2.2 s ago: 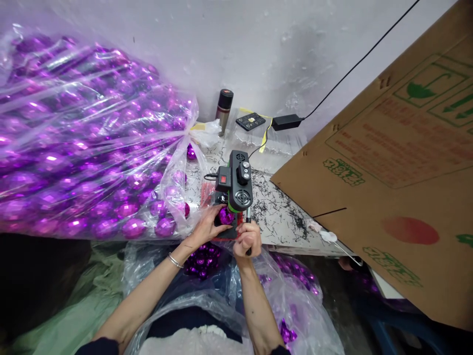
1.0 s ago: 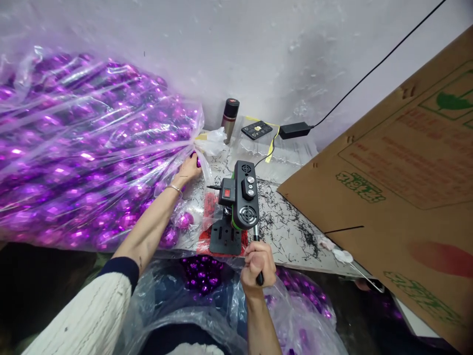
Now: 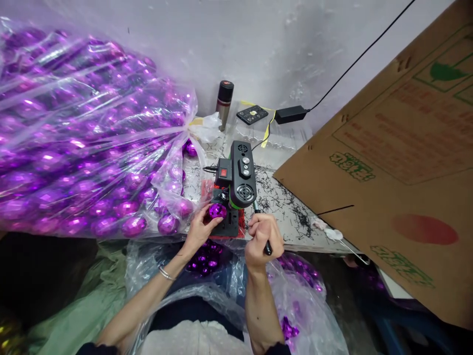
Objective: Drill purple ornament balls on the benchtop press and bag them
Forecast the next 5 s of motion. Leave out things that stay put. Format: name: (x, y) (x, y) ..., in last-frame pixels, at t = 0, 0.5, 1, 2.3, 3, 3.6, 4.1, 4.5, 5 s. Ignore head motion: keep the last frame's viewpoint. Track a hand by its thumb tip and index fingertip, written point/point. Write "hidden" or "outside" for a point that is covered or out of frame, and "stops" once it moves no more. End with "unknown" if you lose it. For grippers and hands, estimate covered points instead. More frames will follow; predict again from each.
purple ornament ball: (217, 211) (226, 213) (226, 213) (226, 222) hidden hidden hidden hidden hidden
purple ornament ball: (181, 177) (181, 177) (181, 177) (181, 177) (184, 171) (219, 216) (228, 215) stops
drill press lever with black grip: (268, 248) (264, 250) (254, 250) (270, 246) (257, 249) (268, 248) (264, 249) (262, 250) (253, 251)
left hand: (221, 215)/(214, 204) (230, 221)/(223, 204) (231, 221)/(224, 205) (226, 234)/(224, 215) (190, 177)/(185, 163) (223, 223)/(216, 205) (228, 222)/(227, 205) stops
right hand: (262, 222)/(246, 237) (258, 227)/(244, 238) (253, 236)/(239, 241) (261, 224)/(248, 237) (254, 229)/(242, 241) (261, 223)/(247, 238) (258, 226)/(245, 239) (255, 228)/(242, 238) (252, 237)/(238, 241)

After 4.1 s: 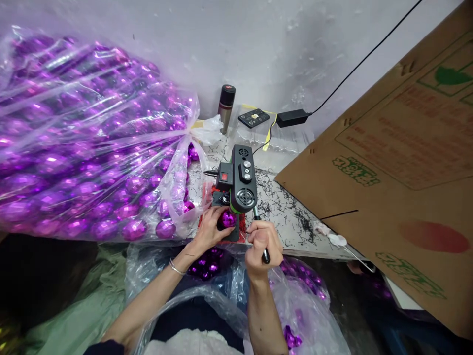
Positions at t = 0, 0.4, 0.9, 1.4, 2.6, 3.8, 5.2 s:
purple ornament ball: (188, 209) (188, 209) (188, 209) (188, 209) (189, 210) (222, 222) (227, 215)
drill press lever with black grip: (265, 255) (263, 256) (254, 257) (253, 255) (257, 255) (260, 256) (267, 255)
left hand: (229, 226)/(227, 208) (231, 224)/(227, 207) (232, 225)/(227, 208) (233, 225)/(228, 208) (187, 206)/(194, 204) (223, 230)/(221, 213) (229, 222)/(228, 207)
right hand: (259, 231)/(245, 244) (256, 233)/(243, 244) (253, 242)/(238, 245) (253, 242)/(239, 245) (255, 233)/(242, 246) (256, 234)/(243, 245) (261, 230)/(246, 243)

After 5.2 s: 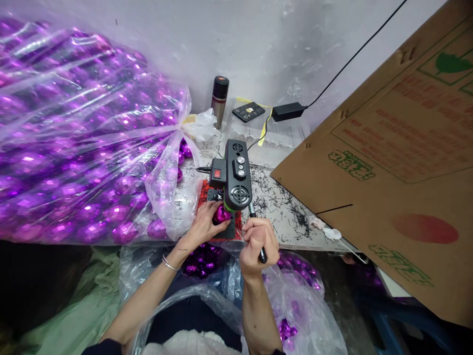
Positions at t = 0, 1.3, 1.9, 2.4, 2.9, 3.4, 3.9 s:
purple ornament ball: (177, 175) (177, 175) (177, 175) (176, 171) (175, 168) (175, 182) (201, 209)
drill press lever with black grip: (262, 254) (249, 254) (259, 250) (253, 250) (254, 254) (255, 257) (252, 253)
left hand: (225, 220)/(224, 205) (227, 222)/(223, 205) (227, 221)/(224, 205) (185, 186)/(195, 177) (182, 176)/(178, 162) (174, 180)/(184, 176) (204, 206)/(205, 200)
right hand: (256, 229)/(241, 242) (249, 241)/(234, 244) (254, 228)/(240, 241) (250, 232)/(236, 242) stops

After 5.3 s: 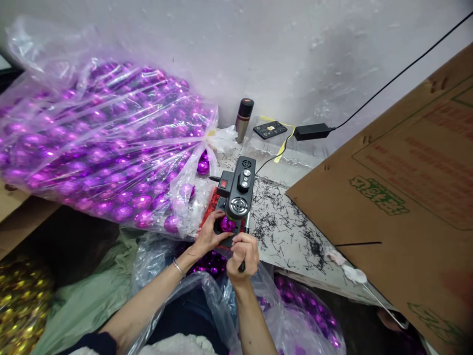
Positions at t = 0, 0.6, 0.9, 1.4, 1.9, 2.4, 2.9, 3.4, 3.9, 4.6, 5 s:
purple ornament ball: (228, 223) (230, 223) (231, 222) (223, 233) hidden hidden hidden hidden hidden hidden hidden
purple ornament ball: (202, 166) (202, 166) (202, 166) (202, 166) (204, 163) (189, 177) (216, 220) (223, 221) stops
drill press lever with black grip: (242, 264) (244, 263) (243, 262) (254, 261) (244, 262) (245, 262) (248, 262) (248, 264) (246, 265) (243, 266) (242, 265)
left hand: (231, 231)/(223, 215) (233, 231)/(226, 215) (233, 231)/(227, 215) (224, 243)/(227, 227) (207, 170)/(207, 161) (191, 176)/(195, 175) (222, 227)/(218, 210) (223, 229)/(224, 213) (231, 233)/(230, 214) stops
right hand: (241, 246)/(229, 249) (244, 248)/(232, 252) (244, 248)/(231, 252) (250, 237)/(237, 250) (244, 242)/(233, 253) (246, 240)/(232, 252) (247, 238)/(234, 249) (245, 240)/(232, 249) (246, 241)/(232, 249) (245, 250)/(231, 254) (243, 251)/(231, 252)

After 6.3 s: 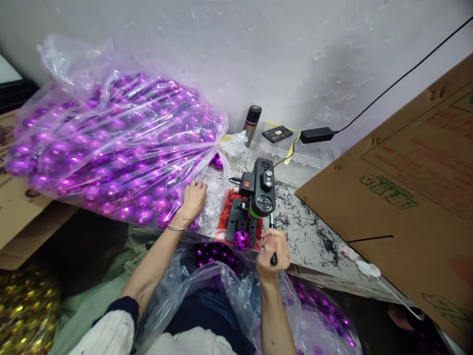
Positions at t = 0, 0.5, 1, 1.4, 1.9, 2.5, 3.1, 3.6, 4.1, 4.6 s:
purple ornament ball: (242, 240) (242, 240) (242, 240) (242, 240) (253, 237) hidden hidden hidden hidden hidden
purple ornament ball: (205, 191) (206, 186) (226, 259) (236, 288) (241, 263) (225, 232) (241, 221) (244, 221) (243, 220) (235, 218)
drill press lever with black grip: (273, 257) (272, 256) (274, 257) (274, 256) (274, 257) (274, 257) (284, 255) stops
left hand: (204, 194)/(209, 190) (209, 193)/(205, 177) (229, 268)/(233, 252) (239, 308)/(243, 280) (239, 283)/(246, 258) (223, 227)/(226, 228) (244, 229)/(239, 212) (247, 229)/(242, 211) (245, 230)/(240, 211) (237, 225)/(234, 208)
right hand: (271, 237)/(258, 248) (269, 237)/(257, 247) (271, 236)/(258, 246) (272, 236)/(260, 246) (270, 237)/(258, 246) (272, 237)/(259, 247) (278, 230)/(265, 242) stops

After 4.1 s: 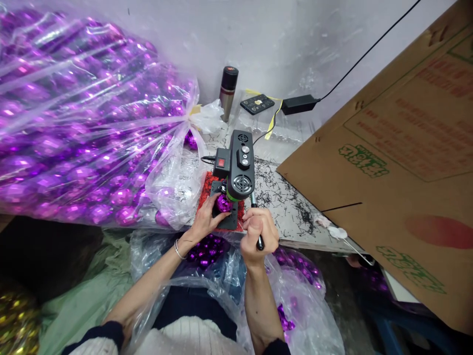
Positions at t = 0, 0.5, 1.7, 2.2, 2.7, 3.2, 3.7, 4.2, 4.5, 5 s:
purple ornament ball: (191, 140) (191, 140) (191, 140) (191, 140) (191, 140) (191, 143) (190, 142) (199, 209) (211, 207) (222, 203)
drill press lever with black grip: (259, 242) (260, 242) (250, 245) (250, 244) (263, 239) (255, 241) (254, 241) (260, 238) stops
left hand: (227, 213)/(222, 194) (218, 209)/(215, 192) (231, 218)/(227, 198) (232, 216)/(227, 197) (227, 221)/(227, 203) (193, 153)/(192, 142) (200, 144)/(194, 142) (205, 212)/(200, 196) (218, 211)/(211, 194) (226, 212)/(220, 195)
right hand: (254, 217)/(241, 230) (254, 217)/(241, 230) (250, 230)/(236, 235) (251, 230)/(237, 234) (257, 216)/(244, 230) (253, 220)/(239, 234) (252, 220)/(238, 233) (256, 215)/(242, 229) stops

